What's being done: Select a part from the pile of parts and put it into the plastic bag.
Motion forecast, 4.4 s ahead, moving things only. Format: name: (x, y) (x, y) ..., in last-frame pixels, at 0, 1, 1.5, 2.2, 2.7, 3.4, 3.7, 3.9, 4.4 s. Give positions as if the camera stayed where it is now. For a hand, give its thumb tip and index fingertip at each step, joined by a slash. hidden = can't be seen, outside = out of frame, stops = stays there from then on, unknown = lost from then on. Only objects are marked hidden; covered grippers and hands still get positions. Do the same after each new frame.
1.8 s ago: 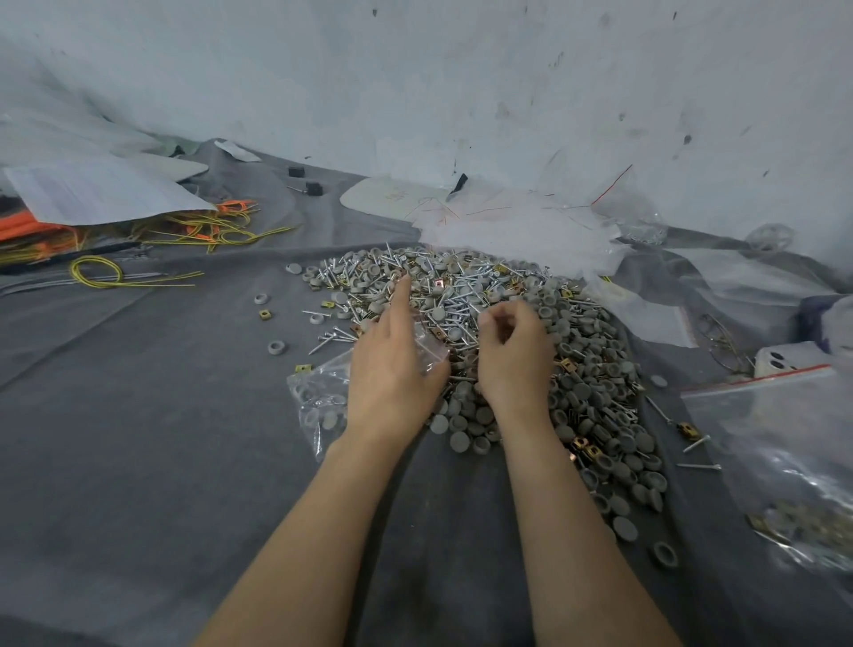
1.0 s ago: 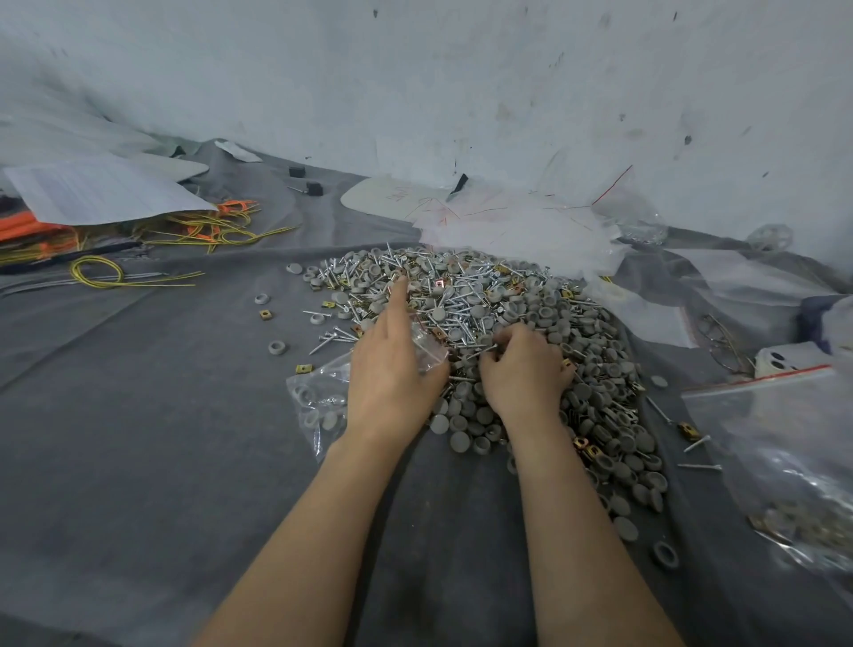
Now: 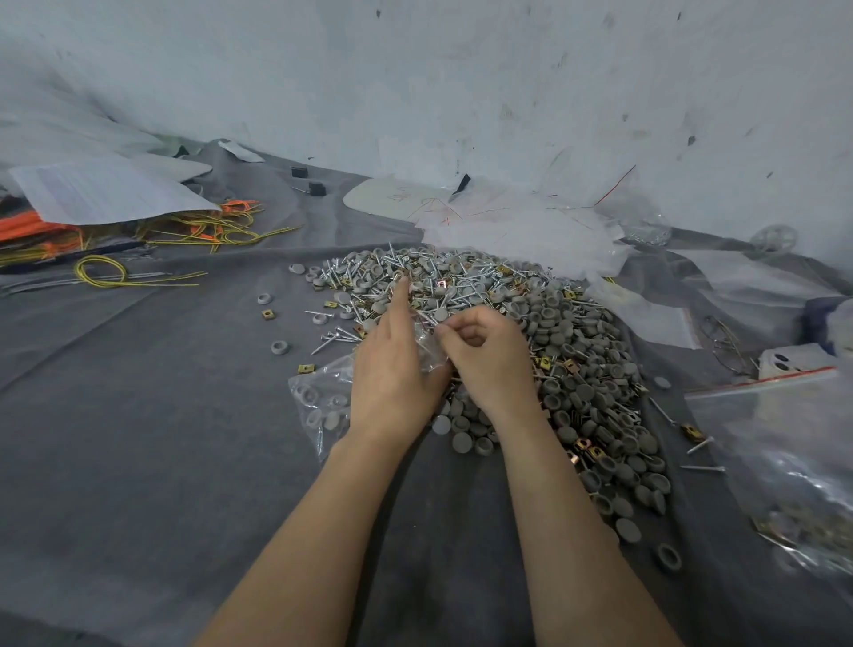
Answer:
right hand: (435, 323)/(440, 324) (477, 340)/(472, 335) (486, 339)/(481, 337) (473, 315)/(464, 299) (485, 307)/(483, 307) (478, 337)/(478, 326) (475, 346)/(473, 342) (478, 323)/(482, 325) (475, 321)/(470, 318)

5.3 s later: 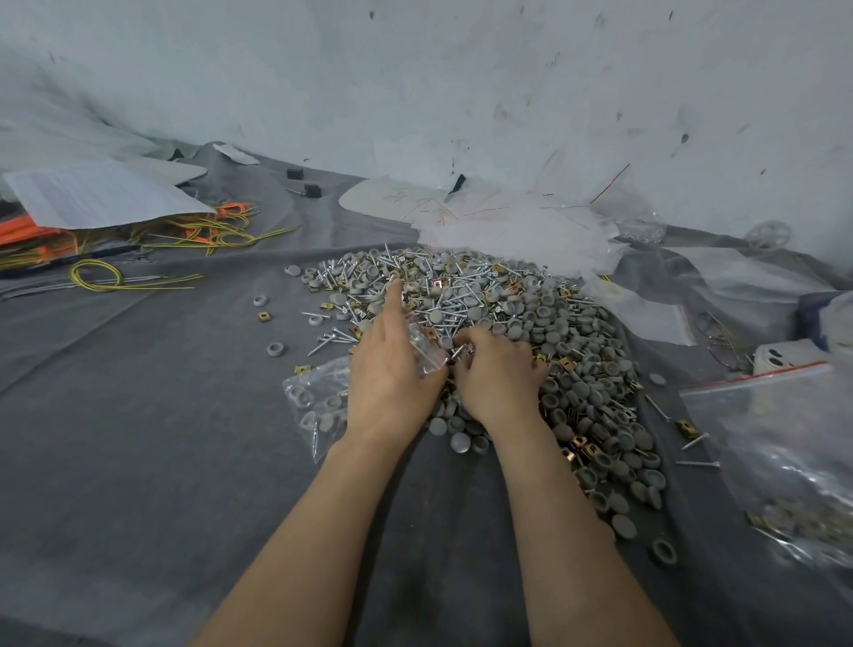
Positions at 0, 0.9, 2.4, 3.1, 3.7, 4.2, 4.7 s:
clear zip bag containing parts: (341, 390) (343, 389) (344, 389) (342, 388) (303, 384) (323, 286) (353, 308)
left hand: (445, 356)/(392, 273) (442, 356)/(393, 273) (443, 355)/(395, 274) (443, 354)/(392, 272) (390, 324)/(320, 263) (350, 287)/(290, 212) (375, 313)/(338, 238)
right hand: (461, 350)/(462, 329) (532, 329)/(538, 317) (441, 322)/(436, 312) (494, 354)/(489, 343) (435, 329)/(430, 322) (429, 327)/(424, 323) (440, 291)/(440, 286)

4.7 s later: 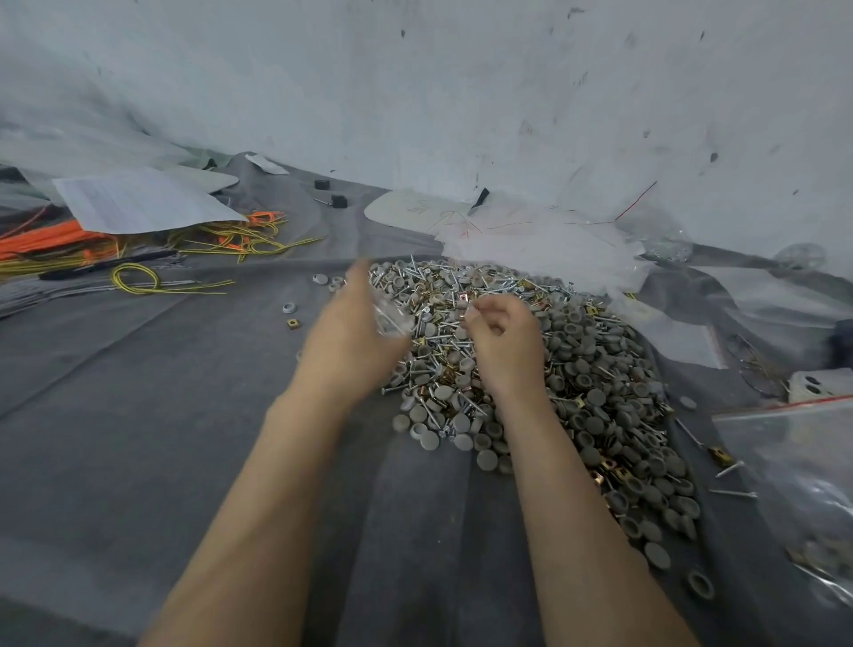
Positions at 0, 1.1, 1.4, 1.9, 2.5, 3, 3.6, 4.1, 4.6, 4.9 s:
clear zip bag containing parts: (384, 320) (329, 398) (326, 397) (332, 396) (353, 395) (339, 394) (338, 395) (340, 395) (357, 397) (357, 397)
small square brass nut: hidden hidden hidden hidden hidden hidden (480, 352) (483, 338) (489, 328) (497, 323)
left hand: (405, 326)/(371, 251) (428, 352)/(369, 279) (418, 349)/(359, 278) (428, 360)/(372, 279) (494, 406)/(509, 328) (474, 391)/(399, 296) (449, 357)/(402, 302) (450, 363)/(409, 309) (486, 387)/(459, 307) (495, 396)/(496, 328)
right hand: (469, 306)/(469, 300) (444, 348)/(438, 348) (495, 338)/(491, 321) (450, 358)/(454, 354) (482, 346)/(481, 350) (460, 374)/(459, 361) (486, 341)/(480, 353) (495, 322)/(488, 325) (493, 323)/(488, 315) (492, 325)/(489, 317)

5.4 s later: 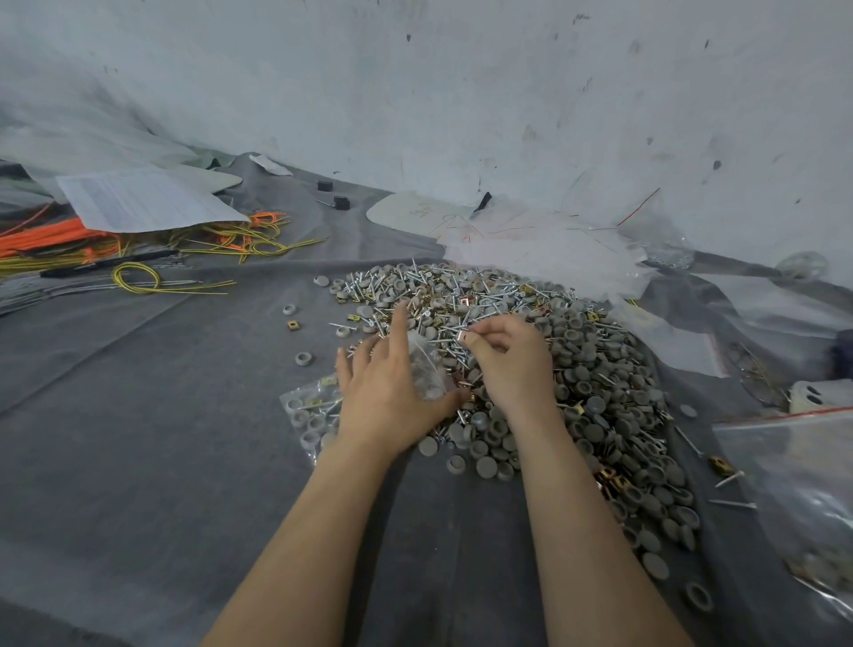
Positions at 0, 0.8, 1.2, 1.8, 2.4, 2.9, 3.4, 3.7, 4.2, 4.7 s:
small square brass nut: hidden hidden hidden hidden hidden hidden (470, 339) (433, 344) hidden hidden
left hand: (472, 386)/(396, 292) (462, 389)/(420, 305) (473, 397)/(415, 305) (457, 376)/(405, 305) (451, 377)/(404, 305) stops
right hand: (465, 331)/(467, 328) (453, 367)/(455, 364) (473, 339)/(472, 337) (470, 341)/(455, 333) (458, 358)/(452, 353) (465, 363)/(462, 353) (475, 328)/(469, 324) (440, 342)/(429, 334) (449, 382)/(464, 378) (469, 344)/(469, 340)

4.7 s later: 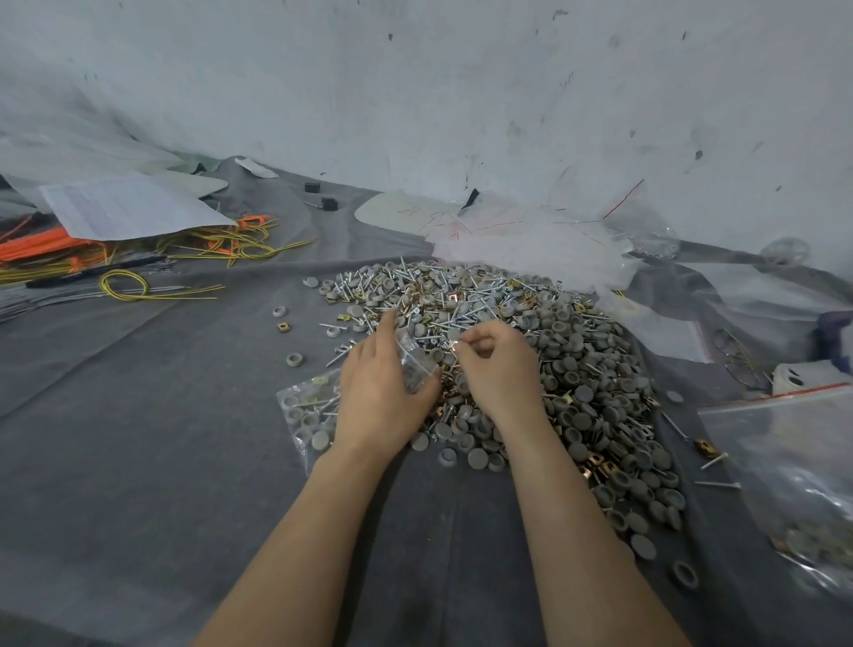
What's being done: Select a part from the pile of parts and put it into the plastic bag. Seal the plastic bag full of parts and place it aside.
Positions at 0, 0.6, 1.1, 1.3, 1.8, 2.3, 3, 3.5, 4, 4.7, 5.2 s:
clear zip bag containing parts: (336, 400) (329, 395) (521, 332) (659, 375) (773, 460) (827, 438) outside outside stops
empty clear zip bag: (661, 331) (661, 331) (661, 331) (661, 331) (661, 331) (661, 331) (661, 331) (661, 331) (675, 329) (696, 326) (471, 310)
left hand: (438, 367)/(390, 300) (429, 356)/(372, 288) (477, 253)/(487, 259) (647, 276)/(631, 296) (843, 377)/(818, 382) (829, 337)/(799, 348) (833, 392)/(795, 362) (595, 279)/(581, 269) (575, 284)/(556, 272) (565, 286)/(546, 284) (445, 319)/(460, 314)
right hand: (458, 339)/(457, 335) (388, 341)/(390, 361) (552, 261)/(561, 250) (713, 292)/(739, 268) (847, 387)/(829, 378) outside (826, 440)/outside (626, 303)/(616, 321) (618, 282)/(609, 313) (651, 266)/(650, 258) (572, 326)/(570, 309)

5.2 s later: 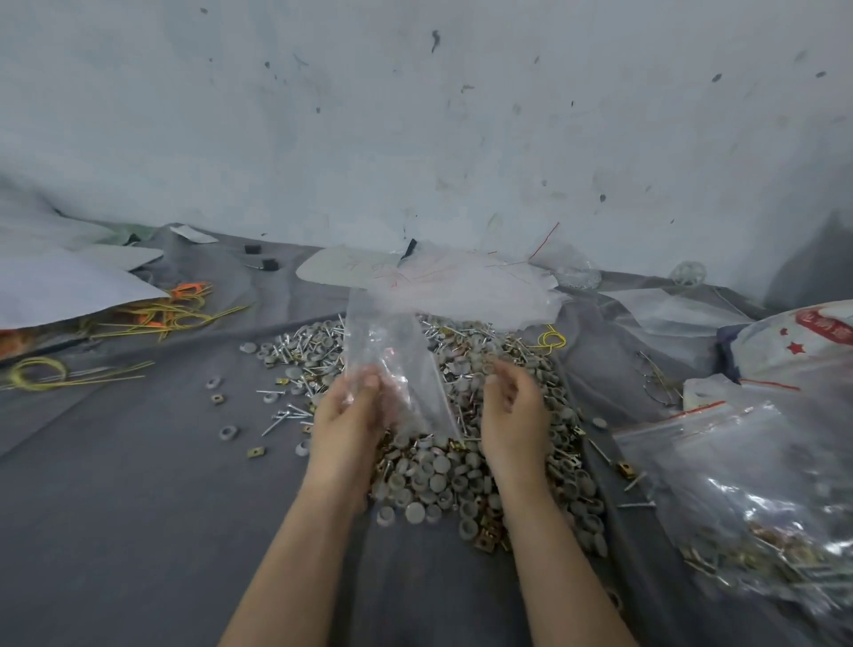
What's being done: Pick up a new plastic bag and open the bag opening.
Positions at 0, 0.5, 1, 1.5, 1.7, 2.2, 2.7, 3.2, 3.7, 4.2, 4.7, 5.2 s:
empty clear zip bag: (396, 367) (376, 376) (401, 372) (409, 376) (434, 368) (383, 366) (394, 361) (387, 363) (389, 364) (389, 365) (392, 367) (391, 356)
left hand: (374, 377)/(387, 371) (367, 378)/(378, 354) (313, 375)/(340, 378) (311, 381)/(331, 393) (362, 375)/(348, 353) (404, 393)/(418, 392) (423, 407)/(425, 423) (417, 398)/(422, 416) (429, 400)/(424, 422) (427, 398)/(437, 414) (423, 407)/(422, 424) (409, 399)/(406, 413)
right hand: (492, 371)/(491, 354) (428, 385)/(406, 387) (496, 373)/(474, 372) (480, 382)/(463, 382) (495, 369)/(485, 367) (421, 381)/(415, 376) (423, 389)/(432, 390) (420, 391)/(418, 385) (434, 383)/(419, 406) (427, 386)/(416, 398) (436, 389)/(428, 412) (442, 381)/(450, 390)

